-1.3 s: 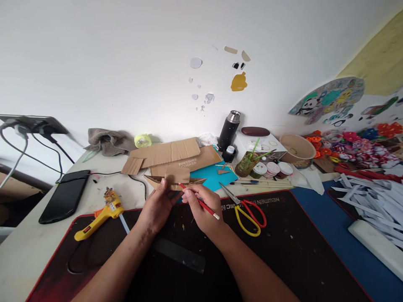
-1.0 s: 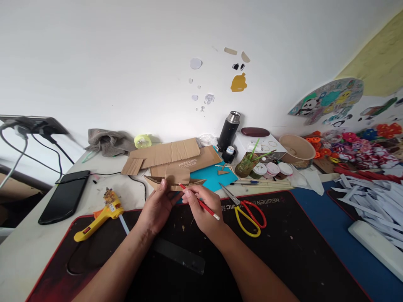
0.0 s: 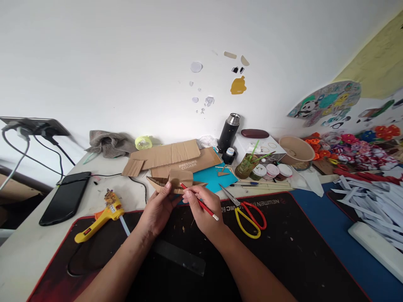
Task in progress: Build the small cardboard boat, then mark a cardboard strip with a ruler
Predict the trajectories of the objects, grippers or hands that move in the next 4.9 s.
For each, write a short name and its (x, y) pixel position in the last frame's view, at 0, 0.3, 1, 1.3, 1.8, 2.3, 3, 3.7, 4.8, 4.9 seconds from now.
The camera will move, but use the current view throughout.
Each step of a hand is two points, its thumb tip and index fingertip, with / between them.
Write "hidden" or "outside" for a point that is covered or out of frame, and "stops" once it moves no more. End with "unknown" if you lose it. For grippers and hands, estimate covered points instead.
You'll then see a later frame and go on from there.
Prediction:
red pencil: (199, 201) (199, 201) (199, 201) (199, 201) (204, 200) (218, 188) (215, 187) (213, 184) stops
left hand: (172, 182)/(174, 179) (172, 182)/(173, 179) (172, 182)/(174, 179) (173, 182)/(175, 179) (172, 181)/(175, 178) (172, 180)/(172, 177) (172, 181)/(172, 178) (177, 185)/(174, 177) (183, 190)/(179, 177) (182, 190)/(178, 177)
right hand: (186, 191)/(182, 192) (187, 191)/(182, 192) (186, 191)/(182, 193) (186, 191)/(182, 193) (192, 188)/(186, 191) (210, 176)/(201, 178) (206, 178)/(200, 179) (200, 179)/(199, 176) (196, 183)/(197, 179) (197, 182)/(198, 178)

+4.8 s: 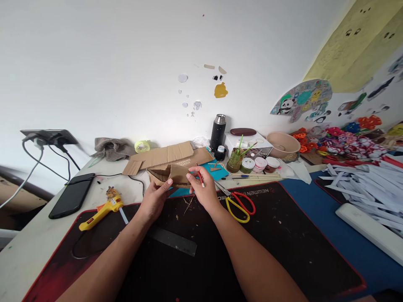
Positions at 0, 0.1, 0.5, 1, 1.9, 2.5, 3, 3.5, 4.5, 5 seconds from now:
left hand: (174, 178)/(172, 170) (173, 177)/(171, 170) (174, 177)/(171, 170) (174, 178)/(171, 170) (174, 178)/(170, 170) (174, 177)/(171, 170) (165, 172)/(162, 167) (164, 172)/(164, 169) (175, 178)/(170, 170) (175, 177)/(170, 170)
right hand: (187, 174)/(189, 172) (188, 173)/(189, 171) (188, 173)/(189, 171) (188, 172)/(190, 170) (188, 172)/(189, 170) (188, 173)/(189, 172) (197, 164)/(194, 164) (196, 164)/(191, 167) (188, 172)/(188, 168) (189, 172)/(189, 169)

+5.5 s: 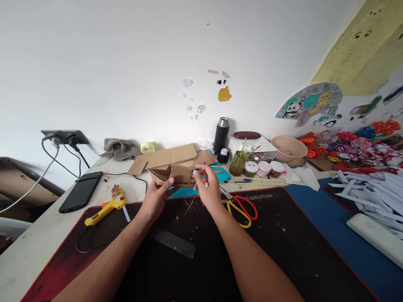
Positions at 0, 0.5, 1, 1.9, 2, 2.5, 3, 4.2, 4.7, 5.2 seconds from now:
small cardboard boat: (178, 177) (178, 177) (178, 177) (179, 177) (178, 177) (169, 174) (171, 175) (173, 177) (173, 180) (171, 180)
red pencil: (205, 176) (202, 178) (202, 178) (202, 178) (201, 178) (199, 179) (197, 185) (209, 174) (196, 181) (191, 183)
left hand: (174, 177)/(171, 169) (175, 177)/(171, 171) (177, 178)/(173, 171) (177, 178)/(172, 171) (175, 177)/(170, 170) (163, 171)/(164, 167) (164, 172)/(165, 169) (168, 173)/(169, 169) (163, 175)/(173, 173) (161, 174)/(172, 173)
right hand: (193, 170)/(194, 168) (190, 174)/(191, 170) (190, 174)/(190, 171) (188, 174)/(189, 171) (189, 173)/(191, 170) (193, 170)/(183, 169) (182, 177)/(178, 180) (199, 166)/(197, 164) (180, 180)/(180, 173) (175, 182)/(177, 175)

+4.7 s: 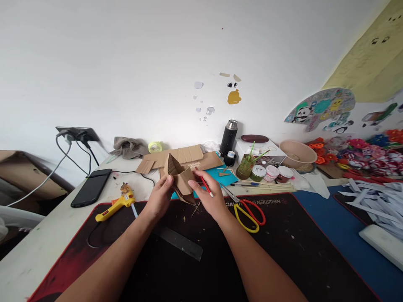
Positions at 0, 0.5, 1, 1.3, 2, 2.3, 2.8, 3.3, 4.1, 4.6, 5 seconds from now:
small cardboard boat: (182, 180) (179, 181) (180, 179) (180, 180) (177, 178) (178, 178) (176, 177) (191, 185) (186, 180) (180, 183) (179, 184)
red pencil: (205, 183) (200, 185) (200, 185) (201, 185) (196, 187) (197, 188) (198, 186) (214, 182) (210, 179) (204, 182) (201, 183)
left hand: (173, 175)/(181, 174) (171, 174)/(180, 173) (172, 175)/(180, 173) (172, 176)/(181, 173) (168, 173)/(178, 174) (170, 174)/(179, 172) (168, 173)/(175, 170) (192, 195)/(187, 173) (173, 171)/(177, 169) (179, 174)/(181, 171) (180, 174)/(182, 172)
right hand: (189, 181)/(189, 174) (184, 183)/(186, 176) (184, 184)/(187, 179) (184, 184)/(188, 180) (180, 187)/(184, 179) (181, 188)/(185, 181) (185, 183)/(186, 177) (202, 169)/(192, 176) (193, 177)/(193, 170) (191, 177)/(190, 175) (189, 179)/(189, 177)

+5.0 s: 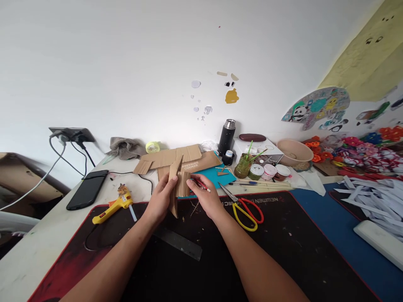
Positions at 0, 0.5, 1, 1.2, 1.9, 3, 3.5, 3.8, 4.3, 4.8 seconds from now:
small cardboard boat: (178, 185) (178, 185) (181, 187) (181, 188) (181, 185) (181, 180) (183, 183) (181, 183) (172, 180) (172, 178)
left hand: (178, 174)/(181, 172) (179, 175)/(182, 174) (181, 176)/(183, 181) (182, 176)/(183, 180) (183, 178)/(182, 170) (183, 180)/(179, 170) (185, 181)/(181, 170) (181, 179)/(179, 171) (167, 172)/(176, 171) (176, 178)/(172, 169)
right hand: (187, 179)/(187, 178) (190, 177)/(189, 177) (190, 177)/(189, 178) (191, 177)/(189, 178) (188, 177)/(190, 174) (190, 177)/(190, 174) (192, 175)/(191, 176) (195, 173)/(192, 176) (184, 182)/(185, 180) (182, 184)/(183, 181)

